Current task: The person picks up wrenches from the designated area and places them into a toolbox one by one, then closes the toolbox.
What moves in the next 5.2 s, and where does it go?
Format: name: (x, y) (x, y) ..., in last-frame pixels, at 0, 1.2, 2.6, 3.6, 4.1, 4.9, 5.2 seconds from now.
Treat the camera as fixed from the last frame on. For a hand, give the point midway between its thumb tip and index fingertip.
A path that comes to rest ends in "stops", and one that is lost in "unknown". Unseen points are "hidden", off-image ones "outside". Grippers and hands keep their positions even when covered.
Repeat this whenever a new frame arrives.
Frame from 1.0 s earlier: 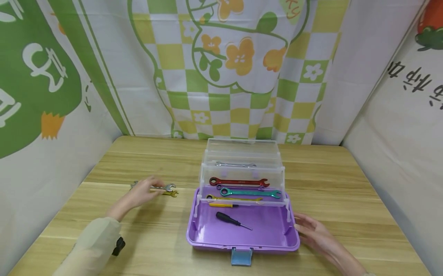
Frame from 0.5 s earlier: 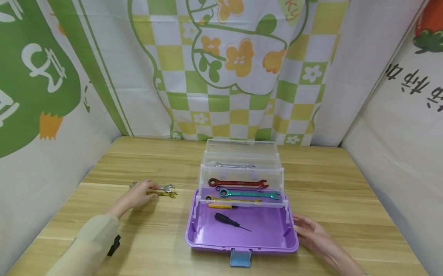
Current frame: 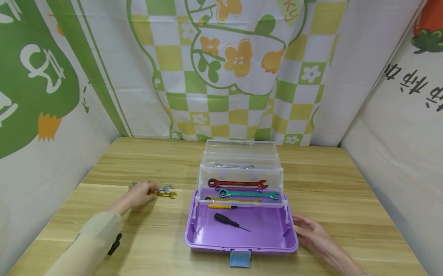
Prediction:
gold ratchet wrench: (159, 194) (159, 194) (157, 196) (160, 189) (163, 183) (172, 171) (177, 166)
left hand: (154, 192) (154, 194) (152, 196) (154, 190) (157, 185) (167, 172) (171, 168)

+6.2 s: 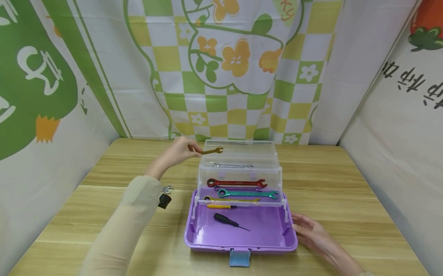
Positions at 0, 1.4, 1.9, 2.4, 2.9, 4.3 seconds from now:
gold ratchet wrench: (204, 152) (241, 151) (248, 152) (251, 160) (250, 160) (248, 162)
left hand: (197, 154) (233, 152) (240, 154) (243, 159) stops

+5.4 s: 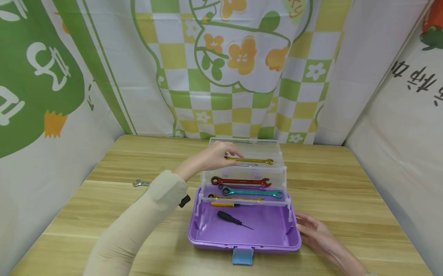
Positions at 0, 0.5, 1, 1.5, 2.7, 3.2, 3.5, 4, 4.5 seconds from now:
silver open-end wrench: (145, 183) (145, 183) (145, 183) (145, 183) (158, 183) stops
left hand: (235, 160) (210, 163) (185, 169) (166, 178) (155, 183) stops

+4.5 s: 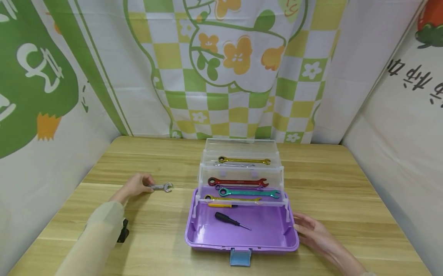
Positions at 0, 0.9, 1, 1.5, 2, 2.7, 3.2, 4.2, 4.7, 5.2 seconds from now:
silver open-end wrench: (154, 187) (155, 173) (157, 169) (170, 150) (188, 140) (213, 136) (229, 139) (238, 147) stops
left hand: (150, 187) (153, 173) (155, 169) (168, 151) (185, 141) (208, 137) (225, 140) (233, 149) stops

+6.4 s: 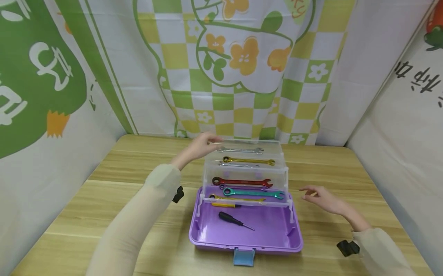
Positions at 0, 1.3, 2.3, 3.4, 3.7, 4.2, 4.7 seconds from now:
clear toolbox lid with purple handle: (246, 156) (246, 156) (246, 156) (247, 153) (248, 152) (249, 155) (249, 184)
left hand: (216, 143) (195, 166) (200, 169) (196, 163) (196, 164) (192, 170) (187, 182)
right hand: (292, 192) (280, 174) (277, 175) (281, 169) (284, 172) (292, 174) unknown

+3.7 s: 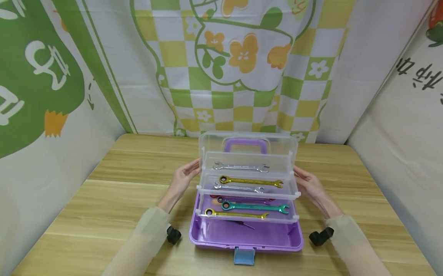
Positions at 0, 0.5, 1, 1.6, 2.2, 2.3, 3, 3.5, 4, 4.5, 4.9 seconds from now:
clear toolbox lid with purple handle: (248, 151) (249, 154) (249, 184) (248, 206) (248, 212) stops
blue toolbox latch: (244, 256) (244, 256) (244, 256) (244, 256) (244, 256) (244, 256) (244, 256) (244, 256) (243, 258) (245, 265) (243, 249)
left hand: (195, 163) (192, 169) (187, 182) (188, 202) (188, 209) (188, 208) (189, 204) (189, 204) unknown

